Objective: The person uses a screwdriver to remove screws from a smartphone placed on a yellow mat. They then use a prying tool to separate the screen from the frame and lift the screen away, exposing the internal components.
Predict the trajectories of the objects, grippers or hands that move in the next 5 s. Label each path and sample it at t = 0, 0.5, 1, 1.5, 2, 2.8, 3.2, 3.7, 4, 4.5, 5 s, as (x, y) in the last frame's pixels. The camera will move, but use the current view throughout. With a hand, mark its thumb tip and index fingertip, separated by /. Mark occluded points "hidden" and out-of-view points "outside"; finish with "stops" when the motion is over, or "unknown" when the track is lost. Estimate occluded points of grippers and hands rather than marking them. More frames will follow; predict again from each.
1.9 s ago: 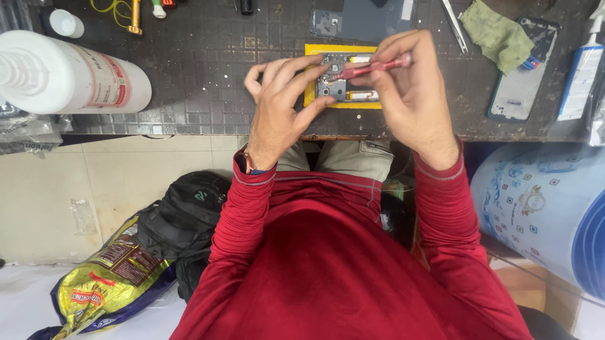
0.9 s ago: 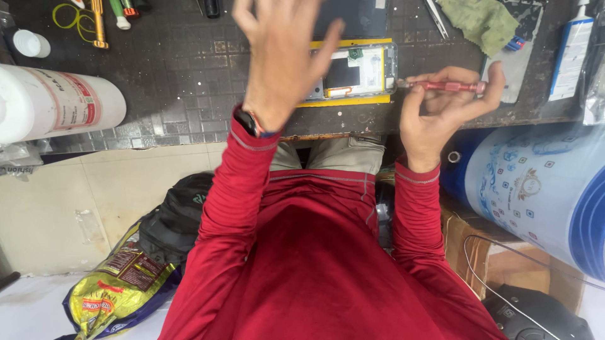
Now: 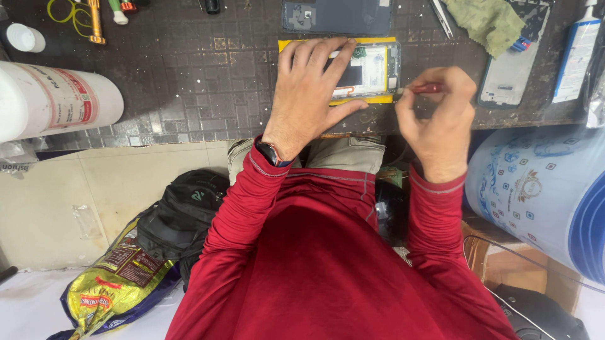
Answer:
red precision screwdriver: (427, 89) (433, 81) (433, 91) (415, 93) (416, 94) (409, 91) (418, 91) (414, 94) (406, 93) (420, 92) (446, 88)
left hand: (365, 107)/(349, 43) (366, 103)/(352, 43) (361, 104)/(352, 44) (360, 104)/(352, 44) (351, 104)/(344, 45) (347, 100)/(344, 39) (363, 101)/(343, 23) (372, 74)/(354, 16) (366, 80)/(365, 46) (366, 80)/(364, 45) (386, 104)/(383, 85)
right hand: (407, 91)/(438, 73) (412, 82)/(447, 70) (417, 87)/(437, 86) (426, 98)/(422, 92) (423, 103)/(423, 91) (414, 91)/(420, 81) (421, 101)/(422, 83) (419, 103)/(420, 89) (414, 101)/(408, 95) (416, 103)/(426, 82) (446, 83)/(470, 72)

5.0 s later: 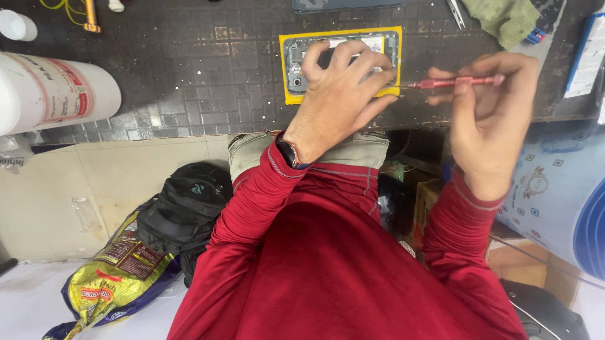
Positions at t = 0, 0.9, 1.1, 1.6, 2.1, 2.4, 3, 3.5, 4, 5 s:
red precision screwdriver: (456, 82) (449, 67) (445, 67) (420, 64) (434, 63) (422, 61) (418, 63) (427, 62) (430, 67) (419, 63)
left hand: (392, 97)/(389, 77) (370, 81)/(369, 48) stops
right hand: (456, 76)/(481, 65) (438, 60)/(515, 50) (432, 63)/(500, 48) (432, 52)/(441, 62) (422, 74)/(437, 46) (437, 65)/(434, 62) (428, 56)/(430, 54) (434, 71)/(434, 53) (432, 74)/(442, 55) (431, 57)/(446, 58)

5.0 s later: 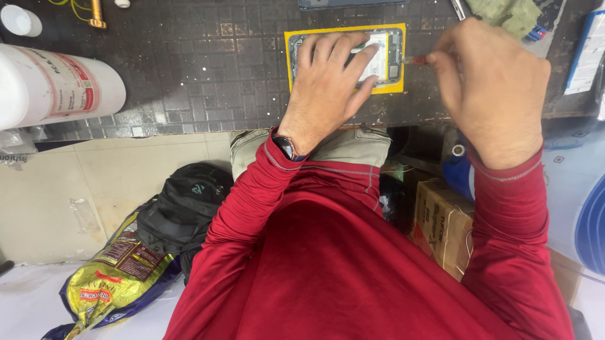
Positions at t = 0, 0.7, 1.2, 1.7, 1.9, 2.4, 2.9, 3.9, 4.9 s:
red precision screwdriver: (423, 59) (456, 48) (457, 52) (451, 50) (445, 54) (419, 45) (424, 44) (429, 45) (420, 48)
left hand: (373, 79)/(370, 47) (379, 68)/(374, 37) (367, 36)/(360, 36) (359, 35)/outside (369, 65)/(364, 30) (368, 70)/(364, 38) stops
right hand: (434, 54)/(449, 54) (460, 44)/(485, 34) (438, 52)/(497, 26) (426, 46)/(485, 36) (421, 49)/(468, 37) (440, 39)/(434, 40) (442, 31)/(443, 30) (426, 59)/(436, 38) (431, 41)/(436, 35)

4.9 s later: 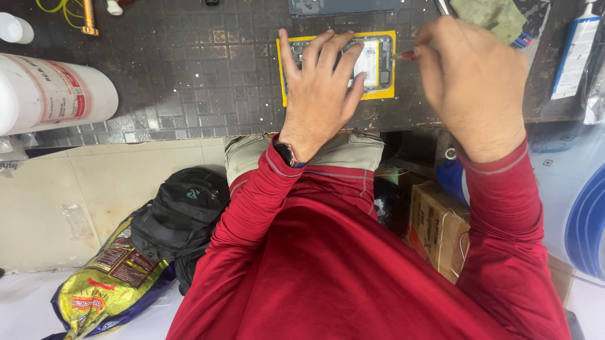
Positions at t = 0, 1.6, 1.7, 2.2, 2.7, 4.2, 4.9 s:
red precision screwdriver: (410, 55) (440, 30) (439, 30) (404, 35) (404, 34) (416, 33) (408, 35)
right hand: (420, 48)/(425, 42) (423, 26)/(469, 8) (420, 25)/(463, 10) (421, 26)/(424, 28) (420, 30)/(424, 26) (426, 38)/(424, 25) (424, 30)/(427, 21)

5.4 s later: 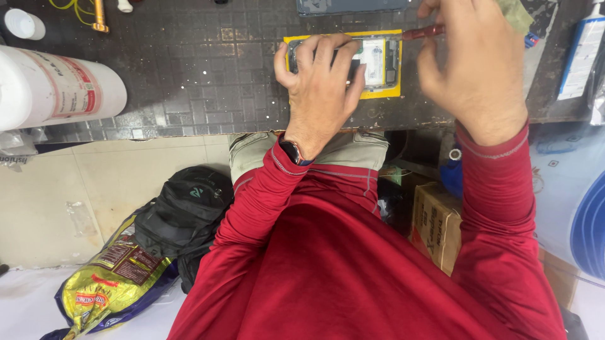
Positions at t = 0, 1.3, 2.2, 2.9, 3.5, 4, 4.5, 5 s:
red precision screwdriver: (425, 32) (454, 33) (415, 31) (415, 35) (428, 26) (425, 30) (423, 30) (431, 27)
left hand: (362, 67)/(354, 46) (363, 19)/outside (370, 55)/(364, 33) stops
right hand: (427, 36)/(434, 16) (437, 30)/(489, 16) (438, 27)/(429, 26) (427, 34)/(439, 25) (442, 37)/(440, 24) (442, 41)/(441, 25) (437, 42)/(437, 18) (428, 36)/(444, 15)

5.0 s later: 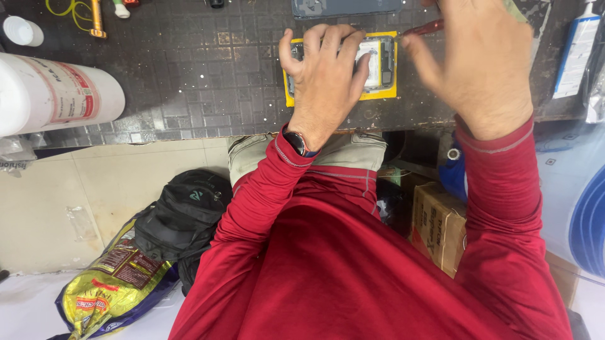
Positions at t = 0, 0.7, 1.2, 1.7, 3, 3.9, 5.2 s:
red precision screwdriver: (425, 28) (434, 27) (449, 33) (455, 68) (419, 93) (428, 84) (349, 50)
left hand: (366, 56)/(361, 35) (383, 56)/(379, 32) (381, 44)/(377, 40) (351, 7)/outside (381, 93)/(378, 69) (385, 96)/(376, 70) (316, 104)/(294, 38)
right hand: (423, 37)/(438, 16) (449, 32)/(461, 26) (477, 27)/(487, 16) (430, 65)/(506, 47) (406, 88)/(427, 82) (431, 88)/(436, 77) (332, 58)/(379, 16)

